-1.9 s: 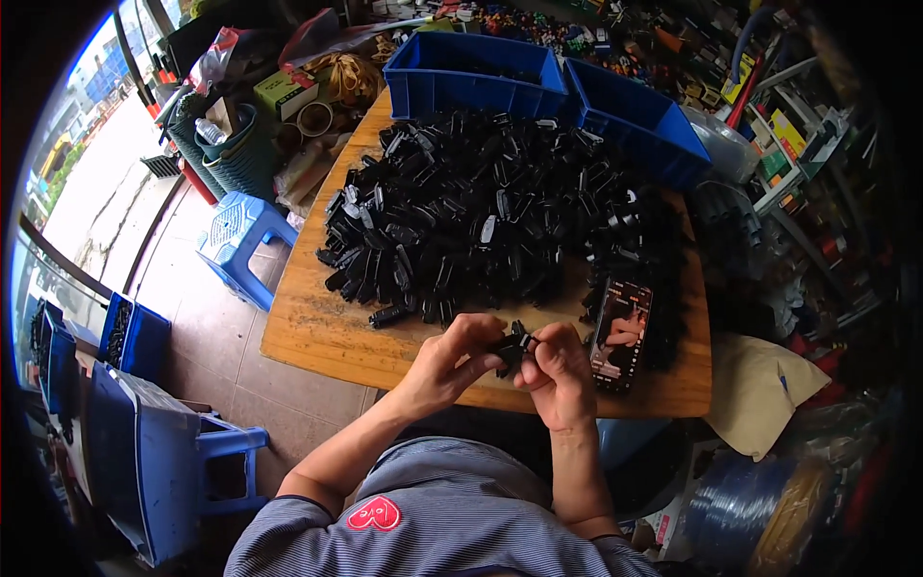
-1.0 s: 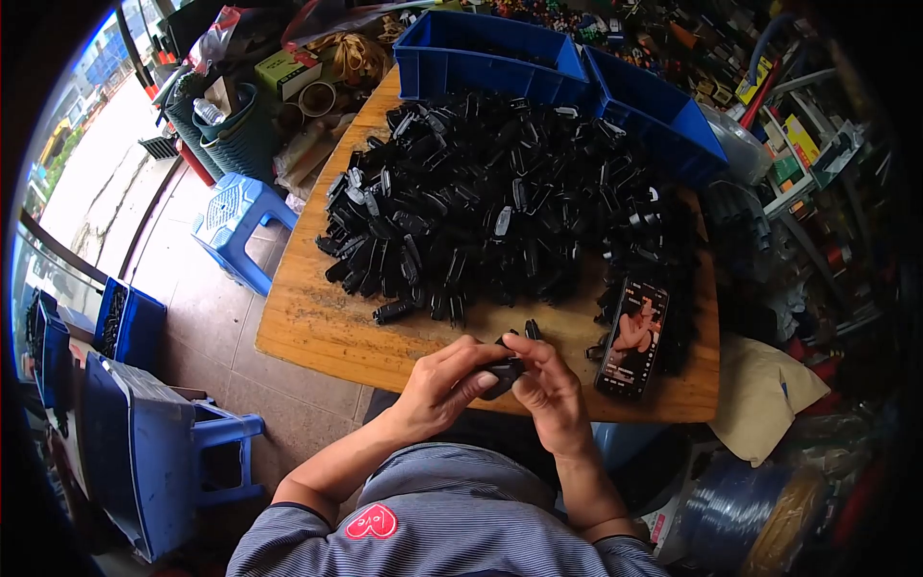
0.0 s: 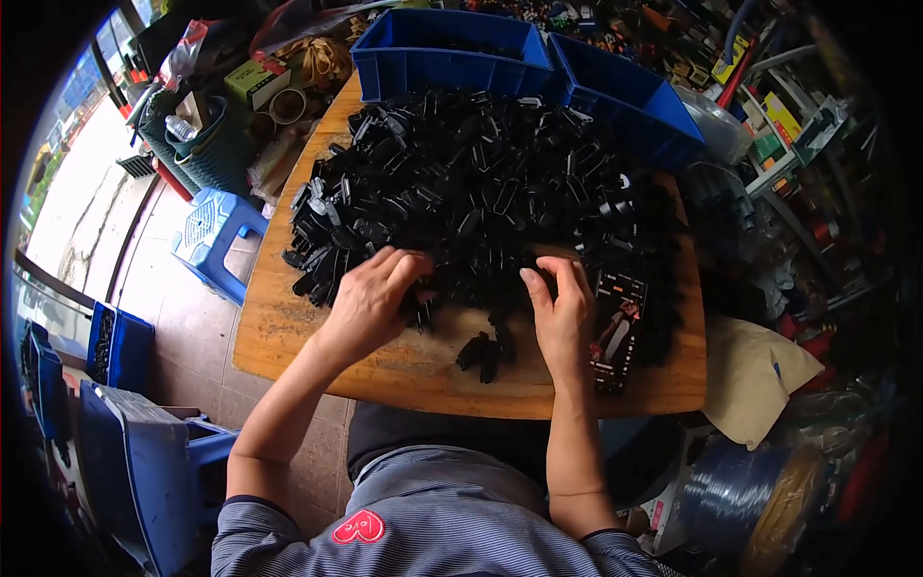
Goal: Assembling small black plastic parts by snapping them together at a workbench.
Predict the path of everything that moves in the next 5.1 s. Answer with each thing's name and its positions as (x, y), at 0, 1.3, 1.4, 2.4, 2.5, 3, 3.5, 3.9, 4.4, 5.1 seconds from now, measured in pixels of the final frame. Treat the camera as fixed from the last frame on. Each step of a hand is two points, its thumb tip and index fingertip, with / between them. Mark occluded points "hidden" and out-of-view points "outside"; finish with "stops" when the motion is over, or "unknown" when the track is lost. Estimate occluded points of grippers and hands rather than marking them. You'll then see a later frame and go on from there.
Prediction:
black plastic clip assembly: hidden (435, 321) (434, 322) (424, 325) (425, 325) (433, 330) (449, 342) (459, 352) (452, 357) (448, 349)
small black plastic part: hidden hidden hidden hidden hidden (530, 298) (540, 337) (505, 350) (482, 366) hidden
left hand: (422, 299)/(429, 272) (472, 331)/(460, 311) (472, 332)/(460, 311) (462, 333)/(448, 304) (462, 331)/(446, 300) (464, 341)/(456, 318) (482, 354)/(471, 328) (485, 365)/(477, 339) (478, 371)/(473, 355) (465, 351)/(457, 331)
right hand: (528, 272)/(539, 265) (480, 338)/(489, 313) (480, 339)/(491, 315) (532, 290)/(536, 262) (544, 273)/(549, 249) (537, 285)/(527, 281) (525, 338)/(533, 325) (512, 347)/(508, 330) (487, 358)/(482, 338) (484, 320)/(499, 311)

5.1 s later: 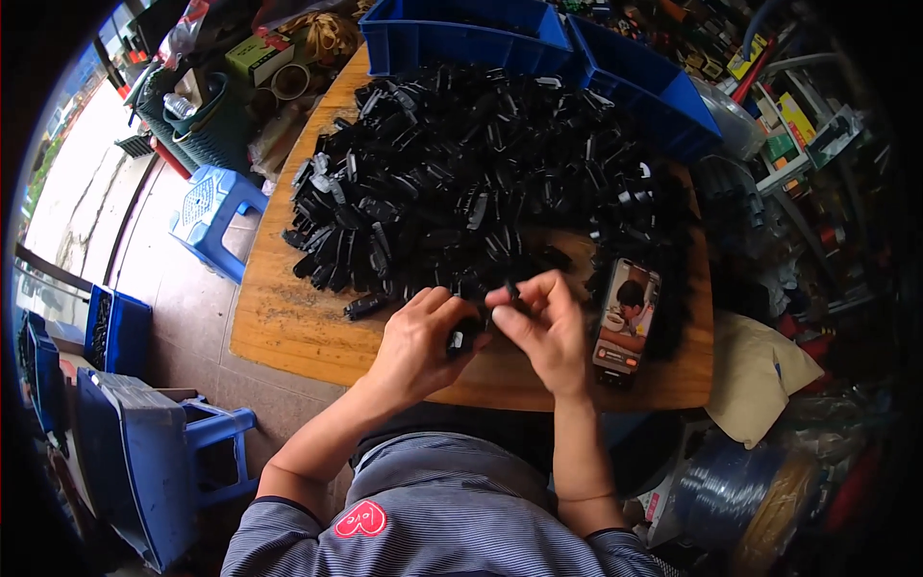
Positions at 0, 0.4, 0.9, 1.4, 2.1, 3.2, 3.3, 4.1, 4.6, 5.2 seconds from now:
black plastic clip assembly: (460, 338) (477, 352) (463, 359) (463, 358) outside hidden hidden hidden hidden hidden
small black plastic part: (515, 296) (539, 341) (519, 377) (498, 343) hidden hidden hidden hidden hidden hidden
left hand: (477, 340)/(470, 319) (472, 366)/(479, 333) (488, 374)/(485, 348) (498, 385)/(489, 340) outside (486, 366)/(509, 342) (472, 366)/(502, 344) (487, 361)/(481, 330) (499, 377)/(499, 341) (476, 374)/(473, 340)
right hand: (500, 309)/(515, 300) (544, 340)/(540, 321) (528, 363)/(514, 347) (490, 350)/(498, 331) (460, 307)/(484, 261) (537, 237)/(539, 197) (562, 276)/(567, 258) (536, 336)/(542, 310) (525, 354)/(513, 340) (502, 363)/(492, 350)

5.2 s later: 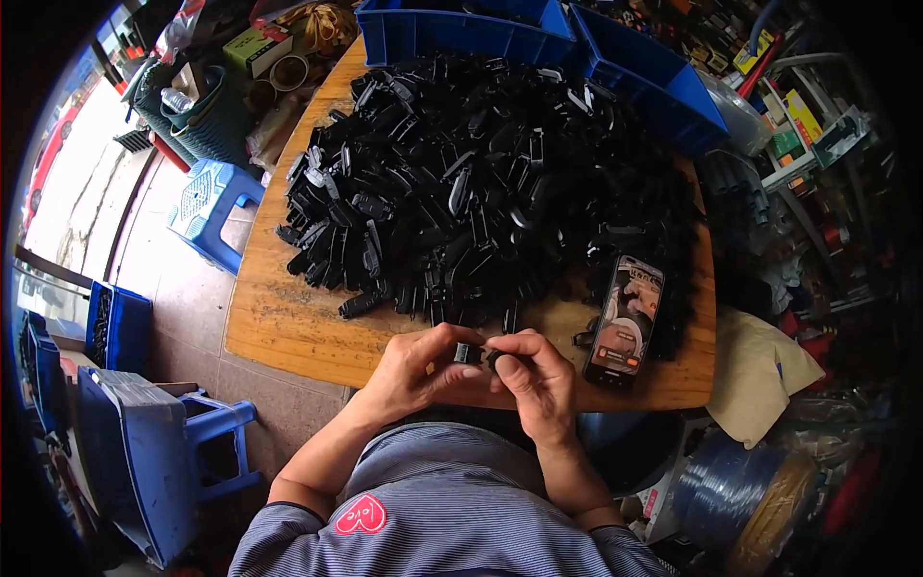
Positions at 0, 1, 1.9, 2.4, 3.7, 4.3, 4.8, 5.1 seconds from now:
black plastic clip assembly: (469, 353) (463, 374) (446, 353) (442, 354) (462, 372) (410, 317) (423, 357) (420, 361)
small black plastic part: hidden hidden (505, 346) (502, 352) (485, 362) hidden hidden hidden
left hand: (474, 373)/(472, 338) (468, 402)/(482, 360) (458, 345)/(467, 322) (470, 387)/(474, 354) (493, 403)/(491, 359) (435, 317)/(423, 296) (416, 351)/(424, 328) (414, 363)/(433, 312)
right hand: (500, 363)/(491, 349) (465, 377)/(475, 352) (484, 363)/(495, 335) (475, 359)/(489, 331) (488, 362)/(483, 345) (547, 299)/(552, 293) (535, 295)/(560, 260) (496, 328)/(504, 293)

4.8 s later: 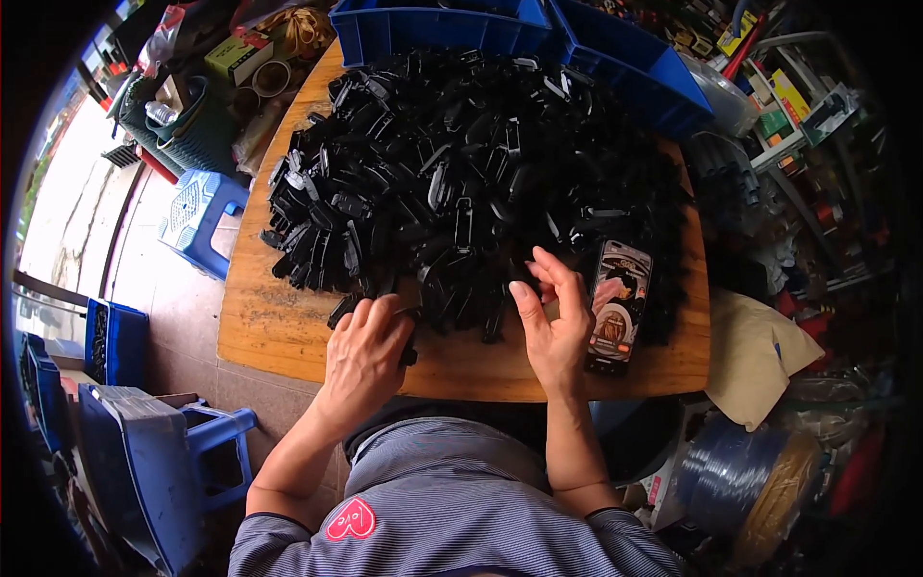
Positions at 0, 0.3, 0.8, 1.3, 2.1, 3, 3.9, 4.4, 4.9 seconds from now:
black plastic clip assembly: (408, 353) (405, 358) (391, 347) (412, 334) (423, 362) (414, 345) (424, 341) (429, 338) (444, 363)
small black plastic part: hidden hidden (476, 329) (485, 323) (474, 375) hidden hidden hidden hidden
small black plastic part: hidden hidden hidden hidden hidden hidden (534, 312) (495, 350) (463, 366)
left hand: (401, 348)/(407, 325) (400, 360)/(414, 308) (390, 347)/(394, 327) (442, 350)/(433, 308) (451, 381)/(453, 347) (441, 368)/(431, 327) (383, 306)/(394, 291) (428, 363)/(418, 332) (455, 388)/(442, 350)
right hand: (516, 285)/(539, 249) (477, 320)/(484, 285) (459, 336)/(456, 308) (473, 336)/(488, 311) (484, 364)/(469, 344) (453, 349)/(468, 307) (525, 316)/(531, 295) (479, 352)/(470, 333) (472, 364)/(458, 343)

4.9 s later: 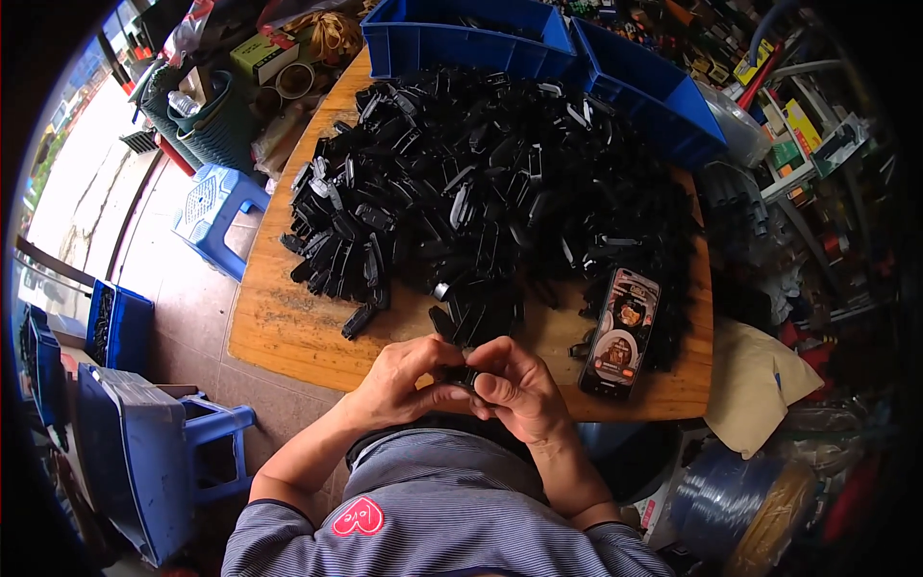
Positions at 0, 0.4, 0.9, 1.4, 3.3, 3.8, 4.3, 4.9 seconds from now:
black plastic clip assembly: (456, 376) (465, 369) (327, 327) (401, 367) (435, 355) (426, 347) (437, 345) (429, 377)
black plastic clip body: (359, 320) (359, 320) (359, 320) (428, 361) hidden hidden hidden hidden
small black plastic part: hidden hidden hidden hidden hidden (526, 335) (508, 327) (478, 369)
left hand: (465, 402)/(455, 364) (470, 392)/(475, 358) (355, 329)/(338, 314) (417, 374)/(421, 344) (442, 357)/(451, 318) (419, 351)/(429, 327) (438, 357)/(452, 315) (453, 385)/(454, 356)
right hand: (484, 379)/(471, 359) (464, 383)/(472, 358) (551, 308)/(557, 287) (486, 366)/(493, 338) (537, 301)/(547, 293) (522, 344)/(536, 312) (516, 341)/(523, 316) (486, 364)/(498, 363)

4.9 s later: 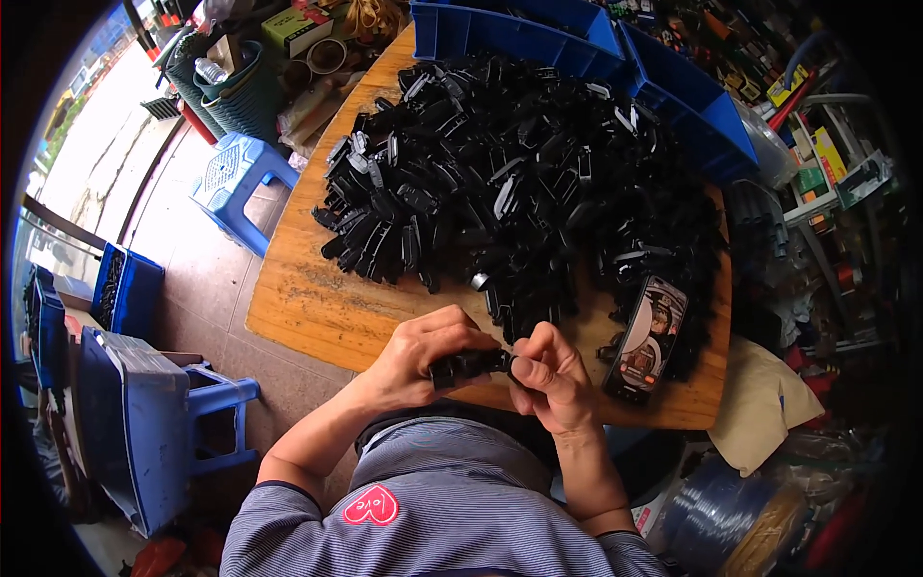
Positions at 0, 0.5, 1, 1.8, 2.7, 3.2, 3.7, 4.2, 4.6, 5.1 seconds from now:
black plastic clip assembly: (461, 368) (482, 344) (472, 46) hidden hidden hidden hidden hidden hidden hidden
small black plastic part: (512, 364) (524, 340) hidden hidden hidden hidden hidden hidden hidden hidden
black plastic clip assembly: hidden hidden hidden hidden (578, 351) (549, 367) (490, 406) (444, 311) (426, 318) (411, 342)
small black plastic part: hidden hidden hidden hidden hidden hidden (490, 355) (490, 355) (491, 388) (505, 360)
left hand: (484, 378)/(489, 348) (518, 375)/(511, 344) (503, 37)/(495, 40) (464, 275)/(465, 265) (518, 377)/(539, 362) (535, 384)/(516, 355) (482, 425)/(484, 392) (446, 327)/(455, 302) (418, 307)/(442, 278) (415, 331)/(442, 303)
right hand: (521, 359)/(532, 360) (524, 348)/(526, 330) (586, 276)/(592, 261) (584, 305)/(594, 293) (565, 359)/(575, 344) (566, 375)/(554, 348) (507, 408)/(499, 383) (568, 341)/(587, 315) (487, 394)/(483, 373) (498, 357)/(500, 340)

